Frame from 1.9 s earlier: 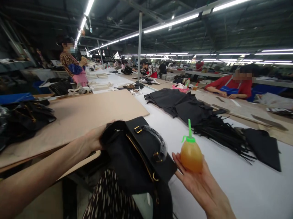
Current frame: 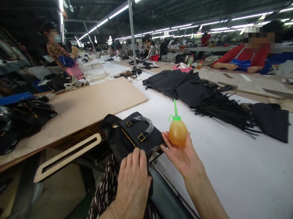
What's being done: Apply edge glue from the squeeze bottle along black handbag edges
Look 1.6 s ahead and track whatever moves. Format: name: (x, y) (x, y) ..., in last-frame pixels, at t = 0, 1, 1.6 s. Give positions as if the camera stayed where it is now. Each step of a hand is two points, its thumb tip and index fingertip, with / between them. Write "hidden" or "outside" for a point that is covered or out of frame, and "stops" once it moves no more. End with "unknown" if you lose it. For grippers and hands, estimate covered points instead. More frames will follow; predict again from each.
black handbag with wrapped handle: (132, 139) (127, 126) (127, 118)
glue squeeze bottle with green nozzle: (178, 132) (170, 137) (167, 134)
left hand: (144, 173)/(145, 155) (122, 127)/(129, 122) (130, 125)/(134, 124)
right hand: (186, 132)/(174, 130) (176, 135)/(165, 135) (171, 133)/(163, 131)

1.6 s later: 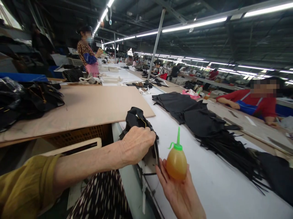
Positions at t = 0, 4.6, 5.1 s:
black handbag with wrapped handle: (139, 133) (157, 155) (155, 154)
left hand: (144, 143)/(147, 143) (176, 154)/(178, 155) (176, 155)/(177, 157)

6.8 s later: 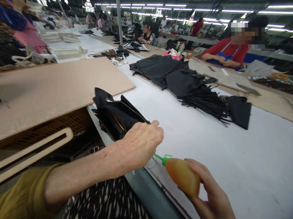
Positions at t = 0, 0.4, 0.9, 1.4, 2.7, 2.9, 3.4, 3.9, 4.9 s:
black handbag with wrapped handle: (120, 119) (117, 122) (117, 123) (116, 122) (119, 128) (118, 129) (117, 132) stops
glue squeeze bottle with green nozzle: (182, 175) (180, 178) (180, 179) (179, 175) (178, 174) (178, 179) (180, 179) (178, 179) (174, 193)
left hand: (153, 139)/(153, 140) (151, 143)/(151, 146) (150, 143)/(149, 147) (149, 142)/(148, 146) (146, 147)/(146, 152) (145, 148)/(146, 154) (140, 155)/(139, 161) stops
right hand: (188, 183)/(188, 166) (184, 186)/(186, 169) (184, 187)/(188, 170) (182, 181)/(188, 165) (179, 182)/(187, 166) (179, 186)/(187, 168) (182, 185)/(188, 167) (179, 183)/(186, 167) (176, 201)/(181, 177)

